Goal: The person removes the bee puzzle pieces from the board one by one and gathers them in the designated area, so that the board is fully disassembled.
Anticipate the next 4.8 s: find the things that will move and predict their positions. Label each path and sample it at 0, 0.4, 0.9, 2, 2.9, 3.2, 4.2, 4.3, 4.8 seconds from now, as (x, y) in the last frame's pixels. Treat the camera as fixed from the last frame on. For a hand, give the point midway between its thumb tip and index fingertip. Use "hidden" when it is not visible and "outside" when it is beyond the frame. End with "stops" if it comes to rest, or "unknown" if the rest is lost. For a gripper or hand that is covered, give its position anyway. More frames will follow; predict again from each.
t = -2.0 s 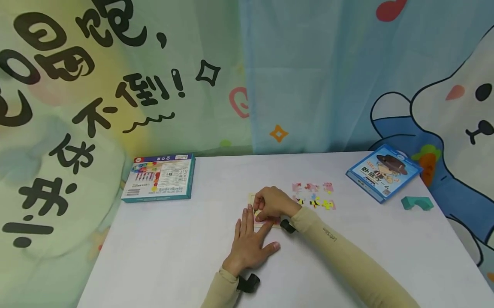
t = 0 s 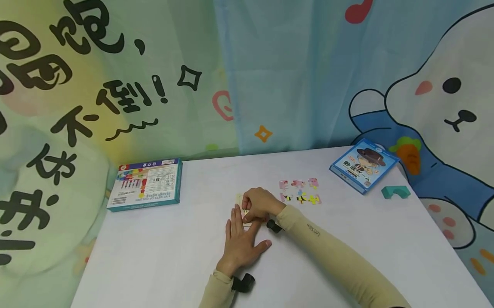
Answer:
pink corner puzzle piece with bee stripes: (245, 213) (244, 215) (244, 211) (284, 201) (289, 210) stops
right hand: (250, 214) (251, 213) (250, 207) (287, 195) (295, 209) (298, 211) stops

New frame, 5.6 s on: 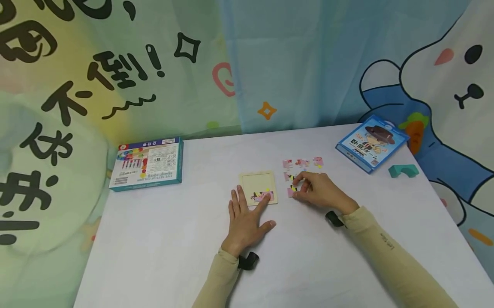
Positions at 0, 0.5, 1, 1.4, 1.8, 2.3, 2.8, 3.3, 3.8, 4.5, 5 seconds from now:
pink edge puzzle piece with black bee markings: (257, 196) (257, 196) hidden hidden hidden hidden (264, 179) (268, 180) (287, 172) (313, 189) (310, 191)
right hand: (299, 189) (264, 184) (257, 194) (260, 197) (260, 198) (259, 195) (263, 179) (267, 174) (289, 173) (323, 187) (319, 189)

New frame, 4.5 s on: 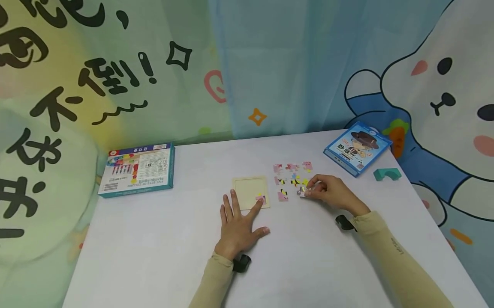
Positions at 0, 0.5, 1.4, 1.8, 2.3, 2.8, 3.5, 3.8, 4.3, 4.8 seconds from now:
right hand: (312, 190) (308, 191) (309, 194) (308, 196) (309, 195) (308, 195) (268, 194) stops

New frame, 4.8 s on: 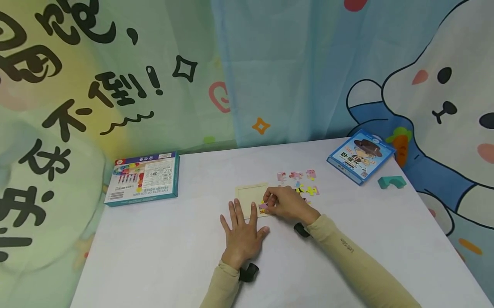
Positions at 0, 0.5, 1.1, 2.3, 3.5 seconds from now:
pink corner puzzle piece with yellow spot: (265, 208) (277, 202) (316, 200) (319, 202) (319, 203)
right hand: (271, 205) (284, 201) (323, 196) (326, 200) (326, 202)

